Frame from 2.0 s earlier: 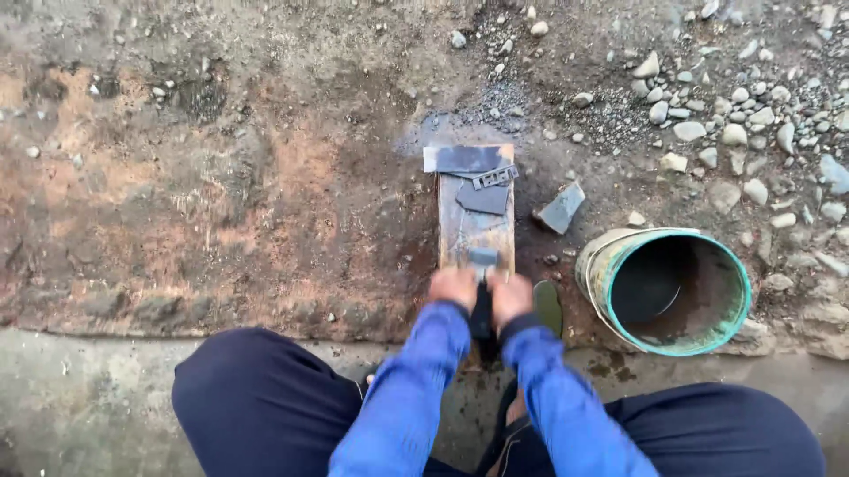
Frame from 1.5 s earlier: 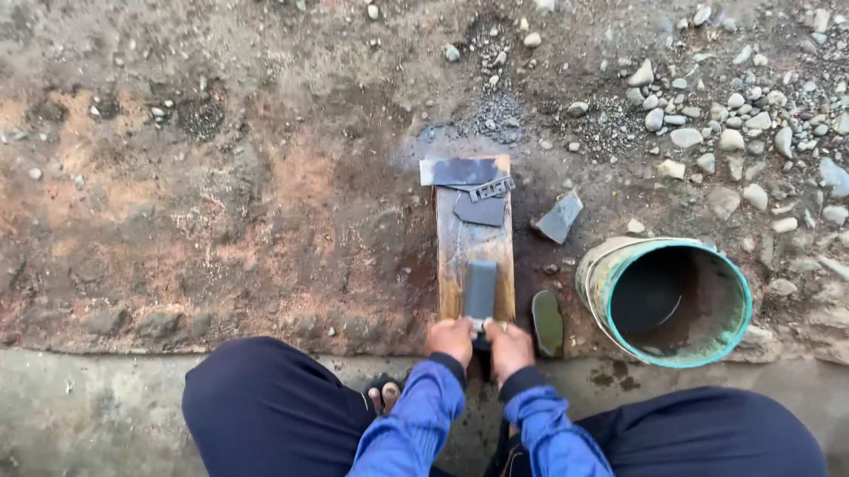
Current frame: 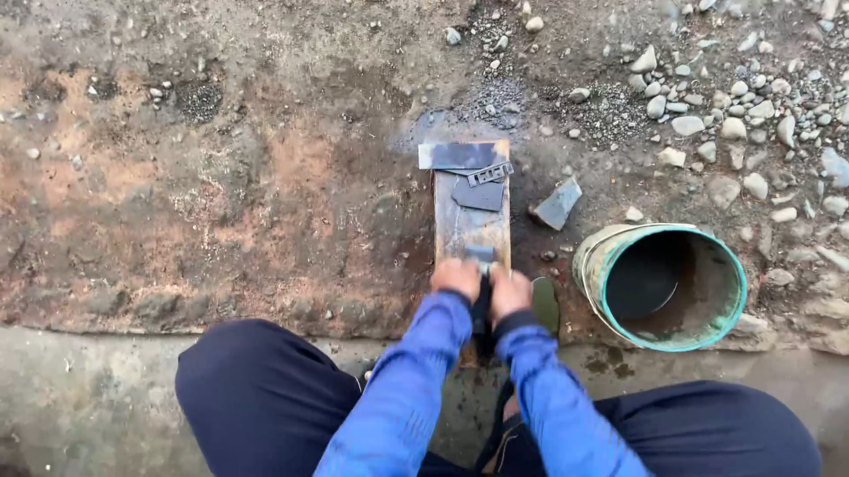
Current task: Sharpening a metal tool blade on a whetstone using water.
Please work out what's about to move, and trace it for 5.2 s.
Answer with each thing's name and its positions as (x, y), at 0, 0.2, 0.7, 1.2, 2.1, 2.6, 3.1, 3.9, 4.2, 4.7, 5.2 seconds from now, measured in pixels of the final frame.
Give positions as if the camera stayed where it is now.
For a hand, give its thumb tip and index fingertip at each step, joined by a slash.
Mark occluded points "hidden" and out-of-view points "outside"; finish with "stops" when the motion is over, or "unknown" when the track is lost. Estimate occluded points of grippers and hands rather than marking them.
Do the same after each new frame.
small slotted metal blade: (483, 268) (479, 306) (481, 267) (481, 275) (481, 273) (484, 272) (485, 298) (484, 268) (486, 297) (489, 256) (489, 300)
left hand: (475, 268)/(470, 276) (471, 291)/(468, 302) (470, 264)/(463, 277) (472, 273)/(466, 273) (469, 270)/(466, 279) (475, 272)/(468, 274) (480, 292)/(473, 301) (480, 273)/(474, 278) (476, 289)/(479, 302) (482, 260)/(475, 262) (478, 286)/(479, 296)
right hand: (490, 273)/(479, 285) (493, 305)/(488, 306) (491, 265)/(485, 273) (491, 278)/(487, 280) (495, 271)/(490, 282) (498, 275)/(487, 277) (500, 296)/(495, 311) (498, 267)/(487, 283) (498, 294)/(497, 299) (501, 262)/(494, 278) (502, 289)/(495, 300)

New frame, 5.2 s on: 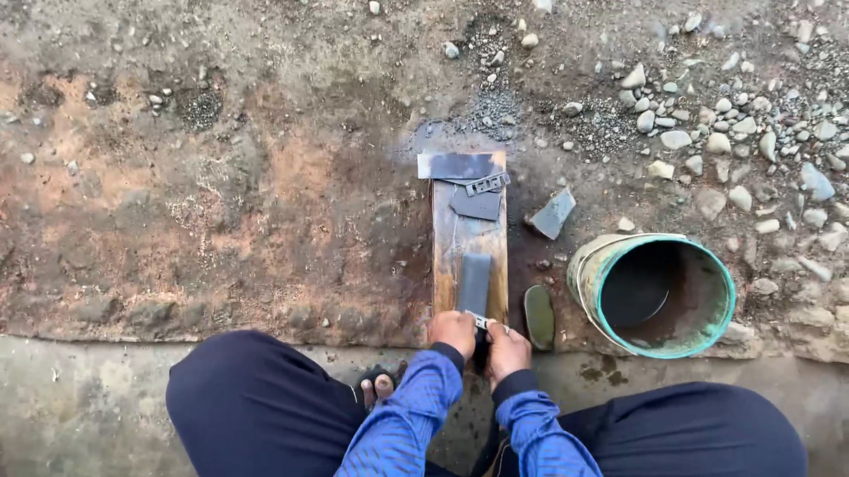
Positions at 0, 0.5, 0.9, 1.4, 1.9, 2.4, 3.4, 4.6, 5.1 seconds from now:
small slotted metal blade: (480, 322) (485, 285) (485, 288) (482, 330) (480, 285) (479, 314) (482, 293) (487, 319) (483, 278)
left hand: (470, 307)/(470, 317) (475, 286)/(469, 293) (472, 281)/(472, 294) (473, 314)/(475, 324) (478, 294)/(470, 300) (472, 310)/(467, 315) (472, 292)/(466, 298) (475, 308)/(473, 321) (474, 275)/(473, 286)
right hand: (494, 312)/(487, 322) (496, 291)/(486, 301) (498, 287)/(493, 302) (497, 320)/(492, 332) (491, 284)/(485, 296) (493, 314)/(489, 321) (495, 300)/(488, 314) (500, 314)/(491, 319) (497, 277)/(497, 291)

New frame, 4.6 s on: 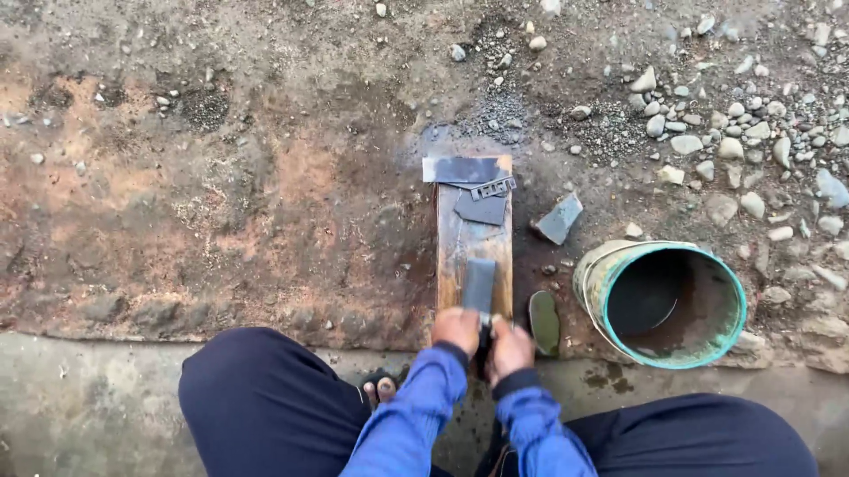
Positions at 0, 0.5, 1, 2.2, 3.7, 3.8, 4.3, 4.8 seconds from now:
small slotted metal blade: (484, 319) (481, 278) (486, 288) (490, 313) (486, 325) (490, 285) (492, 310) (494, 292)
left hand: (473, 308)/(470, 321) (472, 275)/(471, 286) (468, 286)/(472, 302) (479, 311)/(478, 311) (468, 317)/(469, 325) (474, 289)/(467, 295) (477, 307)/(477, 314) (475, 290)/(474, 298)
right hand: (498, 314)/(489, 319) (495, 277)/(495, 292) (500, 286)/(499, 300) (505, 296)/(506, 312) (501, 311)/(500, 319) (499, 289)/(497, 293) (503, 309)/(501, 323) (511, 297)/(513, 305)

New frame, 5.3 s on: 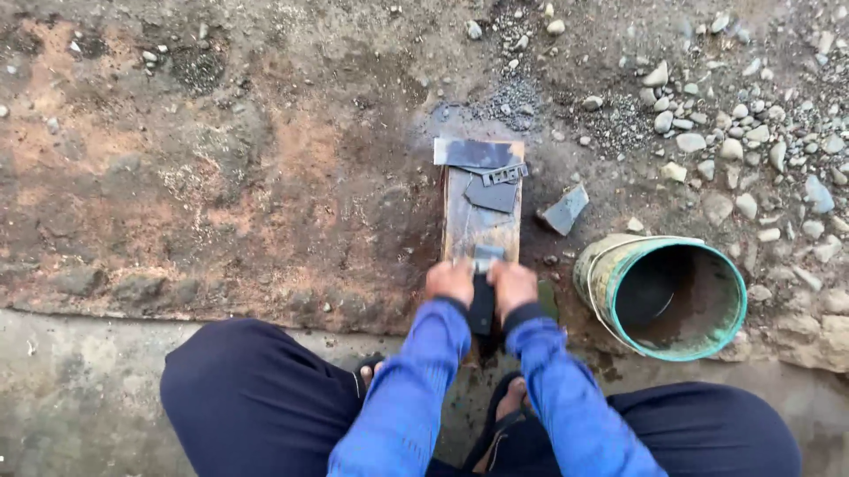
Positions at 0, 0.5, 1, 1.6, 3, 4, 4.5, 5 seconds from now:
small slotted metal blade: (482, 266) (476, 309) (477, 279) (481, 299) (478, 289) (476, 307) (480, 266) (476, 302)
left hand: (463, 277)/(461, 279) (461, 297)/(460, 305) (463, 278)/(461, 292) (466, 299)/(463, 304) (464, 283)/(461, 292) (460, 300)/(460, 311) (463, 266)/(459, 280) (461, 291)/(456, 301)
right hand: (495, 271)/(493, 279) (489, 306)/(484, 316) (493, 276)/(490, 289) (495, 303)/(495, 310) (487, 291)/(489, 300) (488, 305)/(485, 315) (492, 275)/(491, 287) (489, 292)/(485, 301)

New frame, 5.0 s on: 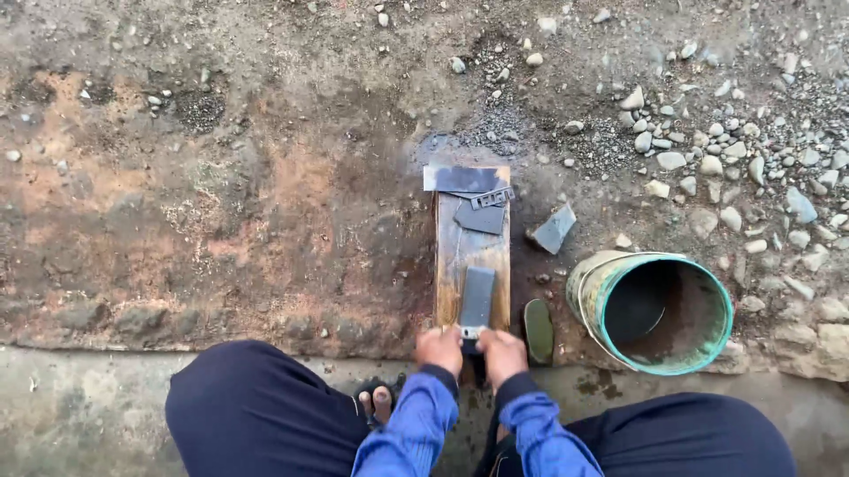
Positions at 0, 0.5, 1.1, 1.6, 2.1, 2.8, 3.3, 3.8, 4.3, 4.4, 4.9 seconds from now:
small slotted metal blade: (471, 333) (475, 291) (470, 307) (466, 335) (470, 314) (469, 310) (470, 302) (468, 337) (472, 296) (464, 327) (573, 183)
left hand: (456, 322)/(452, 332) (460, 285)/(454, 295) (460, 306)/(462, 318) (458, 326)/(456, 338) (457, 311)/(455, 318) (459, 305)/(453, 313) (462, 297)/(456, 306) (459, 326)/(454, 339) (465, 289)/(460, 299) (457, 322)/(453, 331) (550, 194)/(557, 211)
right hand: (483, 322)/(480, 331) (488, 296)/(486, 303) (485, 305)/(483, 314) (479, 331)/(476, 337) (480, 313)/(474, 323) (480, 309)/(470, 323) (484, 300)/(477, 316) (479, 319)/(473, 330) (482, 294)/(480, 313) (482, 319)/(472, 330) (587, 172)/(588, 191)

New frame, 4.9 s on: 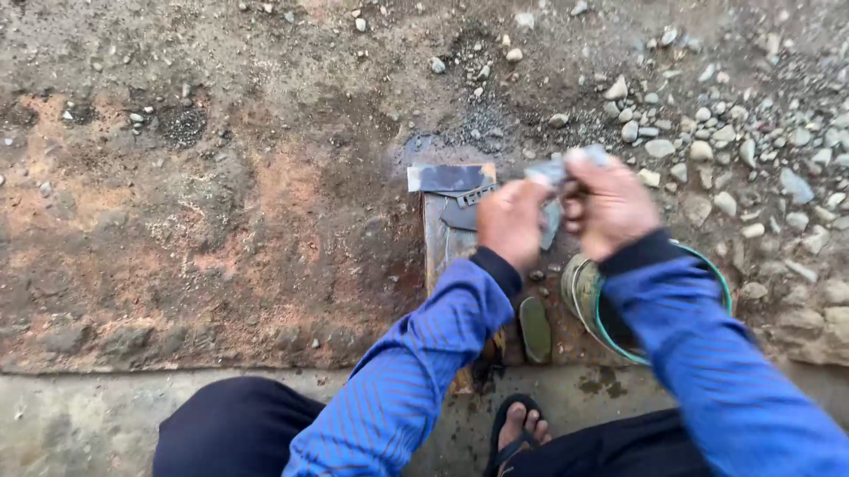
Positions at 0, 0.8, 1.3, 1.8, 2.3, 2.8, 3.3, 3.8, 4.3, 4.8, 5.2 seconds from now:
small slotted metal blade: (562, 167) (542, 239) (530, 282) (525, 247) (532, 296) (532, 279) (537, 289) (535, 285) (535, 283) (532, 288) (529, 294)
left hand: (541, 181)/(552, 199) (482, 288)/(445, 245) (415, 261)/(421, 266) (490, 273)/(494, 286) (523, 285)/(514, 306) (510, 296)/(495, 266) (515, 297)/(518, 283) (516, 296)/(521, 283) (514, 295)/(497, 256) (519, 303)/(505, 253) (518, 308)/(511, 254)
right hand: (575, 154)/(578, 174) (637, 267)/(629, 266) (526, 293)/(533, 290) (521, 245)/(545, 226) (532, 301)/(522, 285) (543, 286)/(541, 277) (545, 295)/(544, 284) (546, 292)/(543, 284) (546, 293)/(543, 285) (543, 296)/(542, 290) (538, 301)/(539, 292)

